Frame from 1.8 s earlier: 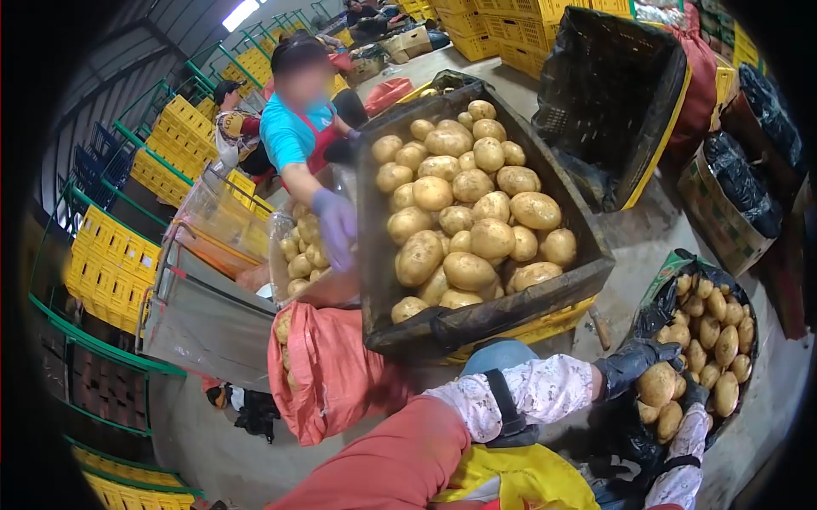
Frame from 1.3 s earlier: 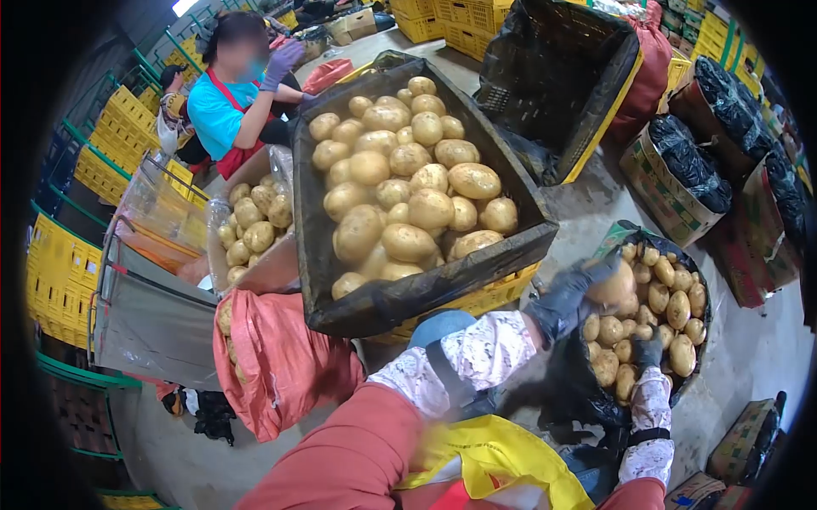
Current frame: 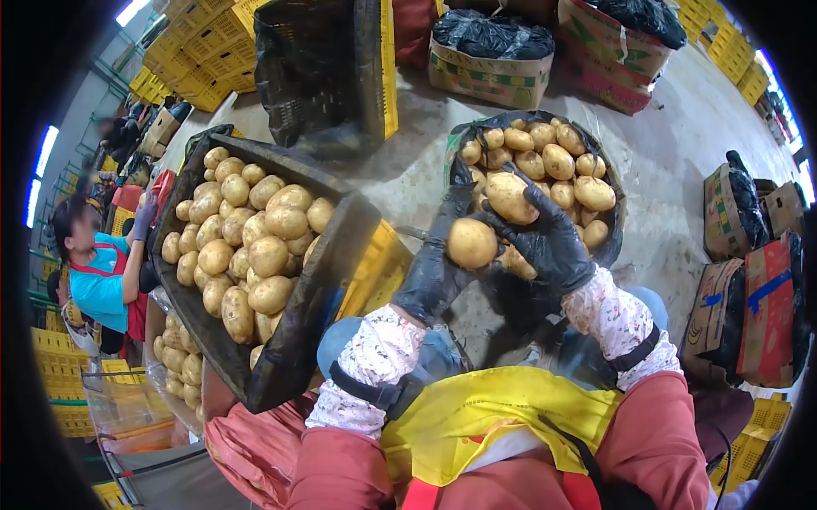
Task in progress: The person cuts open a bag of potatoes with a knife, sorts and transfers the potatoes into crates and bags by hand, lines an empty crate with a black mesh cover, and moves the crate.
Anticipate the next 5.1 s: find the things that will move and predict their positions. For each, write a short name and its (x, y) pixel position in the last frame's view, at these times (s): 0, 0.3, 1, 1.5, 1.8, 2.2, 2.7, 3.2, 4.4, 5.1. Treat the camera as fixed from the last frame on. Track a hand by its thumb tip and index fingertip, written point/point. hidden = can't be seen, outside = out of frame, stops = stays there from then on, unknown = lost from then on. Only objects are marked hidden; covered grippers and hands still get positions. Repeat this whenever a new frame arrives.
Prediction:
large oval potato: (471, 242) (440, 224) (471, 266) (446, 259) (459, 255) (460, 253) (454, 260) (447, 251) (272, 372) (250, 387)
oblong potato: (511, 198) (511, 205) (554, 255) stops
large round potato: hidden hidden hidden hidden hidden (525, 199) (441, 198) (426, 182) hidden hidden
left hand: (447, 200)/(485, 208) (404, 198)/(447, 195) (458, 238)/(471, 239) (435, 220)/(449, 211) (448, 215)/(464, 209) (448, 206)/(466, 203) (446, 207)/(460, 200) (433, 194)/(431, 173) (227, 354)/(245, 322) (222, 398)/(231, 369)
right hand: (518, 217)/(504, 190) (512, 223)/(511, 184) (473, 276)/(468, 242) (522, 204)/(521, 197) (520, 215)/(520, 214) (520, 204)/(521, 189) (498, 176)/(496, 165) (523, 225)/(526, 225) (288, 271)/(267, 248) (497, 250)/(485, 232)

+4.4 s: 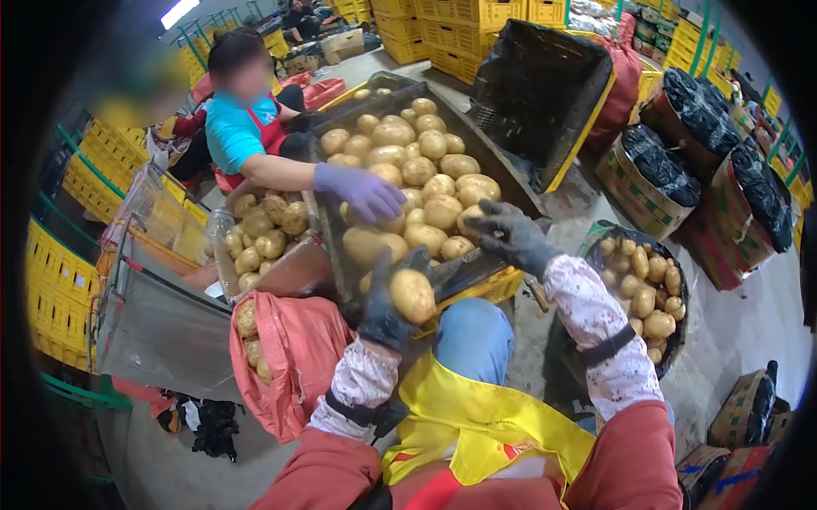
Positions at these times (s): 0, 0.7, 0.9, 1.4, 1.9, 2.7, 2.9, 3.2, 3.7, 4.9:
large oval potato: (412, 295) (397, 292) (399, 299) (338, 340) hidden hidden hidden hidden hidden hidden
tan potato: hidden hidden hidden hidden hidden hidden hidden hidden (637, 304) (478, 134)
left hand: (387, 254)/(420, 244) (367, 282)/(387, 268) (377, 299)/(392, 273) (302, 336)/(343, 318) (108, 312)/(113, 285) (619, 286)/(623, 287) (609, 289)/(612, 294) (611, 282)/(612, 288) (617, 295)/(614, 301) (494, 121)/(473, 115)
right hand: (484, 236)/(479, 210) (604, 319)/(604, 304) (585, 350)/(590, 337) (581, 346)/(592, 344) (587, 344)/(590, 346) (654, 335)/(656, 336) (652, 351)/(658, 337) (642, 357)/(650, 346) (635, 314)/(642, 286) (569, 335)/(583, 329)

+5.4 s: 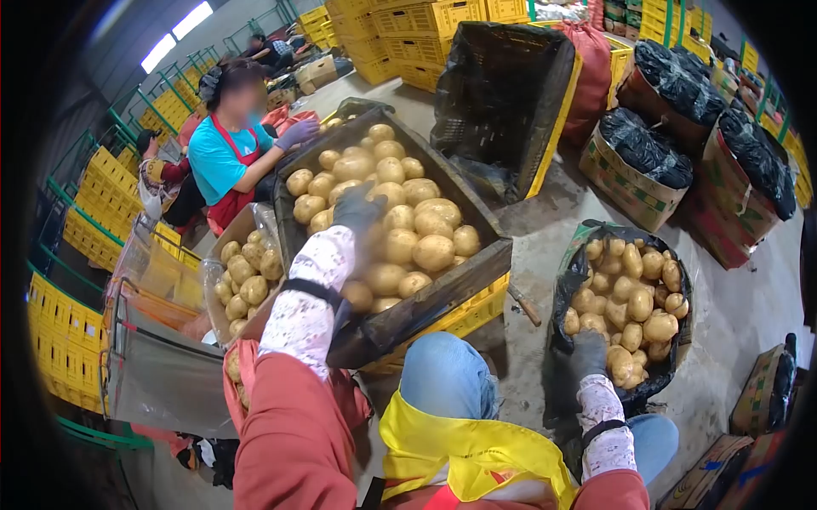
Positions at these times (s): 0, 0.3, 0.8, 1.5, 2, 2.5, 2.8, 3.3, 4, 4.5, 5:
black mesh crate liner: (393, 236) (393, 236) (393, 236) (393, 236) (384, 244) (387, 232) (391, 233) (373, 234) (361, 233) (365, 213) (366, 218)
left hand: (381, 198)/(370, 183) (374, 295)/(365, 268) (376, 317)/(369, 299) (378, 333)/(366, 303) (322, 358)/(300, 336) (326, 348)/(330, 346) (335, 359)/(339, 356) (271, 339)/(274, 324) (206, 293)/(185, 271) (336, 321)/(325, 291) (291, 356)/(284, 336)
right hand: (557, 352)/(576, 340) (557, 352)/(575, 337) (558, 370)/(576, 351) (497, 255)/(490, 260) (505, 271)/(505, 249) (515, 251)/(508, 254) (509, 281)/(504, 274) (528, 270)/(516, 257) (402, 303)/(377, 196) (353, 321)/(331, 299) (311, 359)/(302, 343)

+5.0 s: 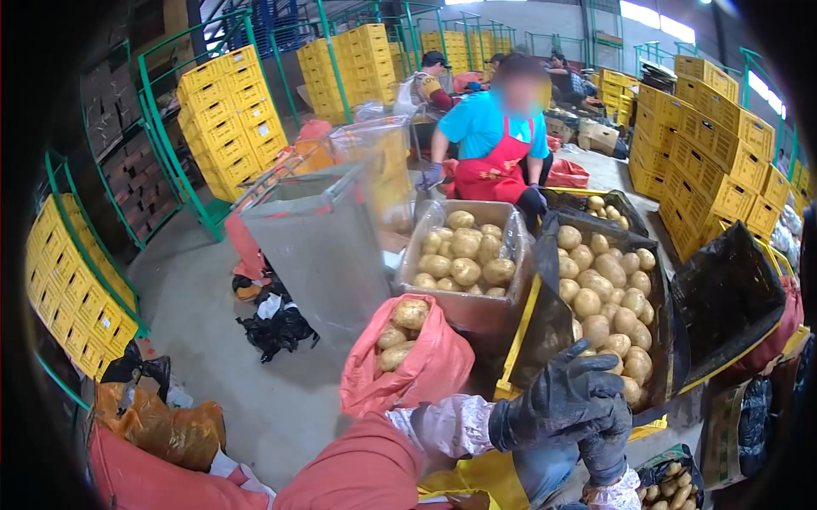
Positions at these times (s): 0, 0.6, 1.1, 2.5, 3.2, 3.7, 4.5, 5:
black mesh crate liner: (600, 306) (600, 306) (600, 306) (600, 306) (603, 325) (582, 315) (592, 329) (595, 331)
red string: hidden hidden hidden (621, 404) (654, 388) (702, 305) (680, 263) (670, 264)
left hand: (597, 418)/(612, 408) (615, 477)/(624, 468) (576, 443)/(579, 431) (599, 380)/(619, 352) (610, 346)/(621, 323) (580, 266)/(580, 256) (605, 240)/(598, 213) (599, 271)/(599, 283)
right hand: (579, 419)/(582, 404) (592, 381)/(594, 370) (553, 444)/(564, 409) (663, 423)/(645, 404) (645, 393)/(637, 379) (674, 312)/(652, 307) (668, 276)/(657, 265) (660, 269)/(647, 263)

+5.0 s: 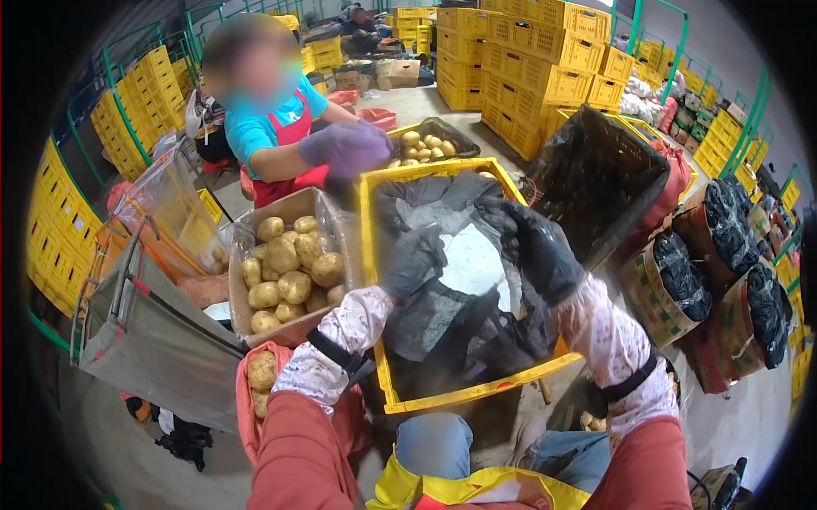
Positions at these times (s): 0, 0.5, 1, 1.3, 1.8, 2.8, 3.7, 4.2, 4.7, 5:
black mesh crate liner: (462, 278) (461, 289) (457, 300) (458, 293) (453, 290) (456, 292) (455, 292) (450, 286) (454, 281) (463, 275)
red string: (527, 194) hidden hidden hidden hidden (418, 240) (428, 263) (444, 242) (426, 249) (440, 238)
left hand: (434, 231)/(441, 243) (442, 241)/(454, 241) (434, 243)/(442, 246) (448, 241)/(452, 233) (418, 262)/(426, 250) (420, 268)/(427, 257) (423, 265)/(433, 268) (426, 269)/(435, 274) (366, 217)/(370, 206) (450, 168)/(458, 166)
right hand: (516, 205)/(494, 203) (427, 173)/(422, 176) (394, 189)/(392, 190) (383, 181)/(380, 183) (445, 263)/(445, 267) (428, 255)/(410, 250) (430, 242)/(420, 242) (463, 210)/(454, 211) (451, 235)/(447, 234) (439, 225)/(428, 224)

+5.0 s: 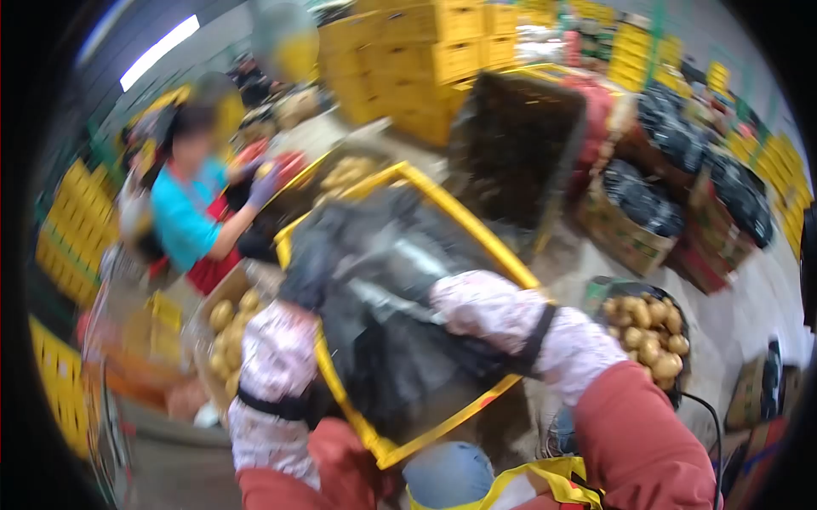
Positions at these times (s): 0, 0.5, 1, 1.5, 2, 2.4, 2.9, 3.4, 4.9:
black mesh crate liner: (396, 312) (414, 305) (424, 310) (415, 310) (412, 312) (410, 311) (414, 315) (396, 317) (412, 314)
red string: (363, 278) (378, 250) (369, 249) hidden hidden hidden (382, 253) (368, 285) (354, 289)
left hand: (334, 208)/(345, 201) (370, 281)/(365, 246) (364, 266)/(359, 241) (364, 267)/(363, 254) (362, 264)/(361, 248) (390, 285)/(373, 248) (364, 267)/(373, 259) (365, 284)/(376, 281) (342, 286)/(343, 278)
right hand: (354, 267)/(342, 271) (373, 252)/(378, 262) (363, 254)/(363, 257) (360, 257)/(357, 264) (366, 239)/(358, 249) (377, 246)/(375, 257) (393, 235)/(395, 245) (398, 240)/(392, 225) (354, 289)/(358, 284)

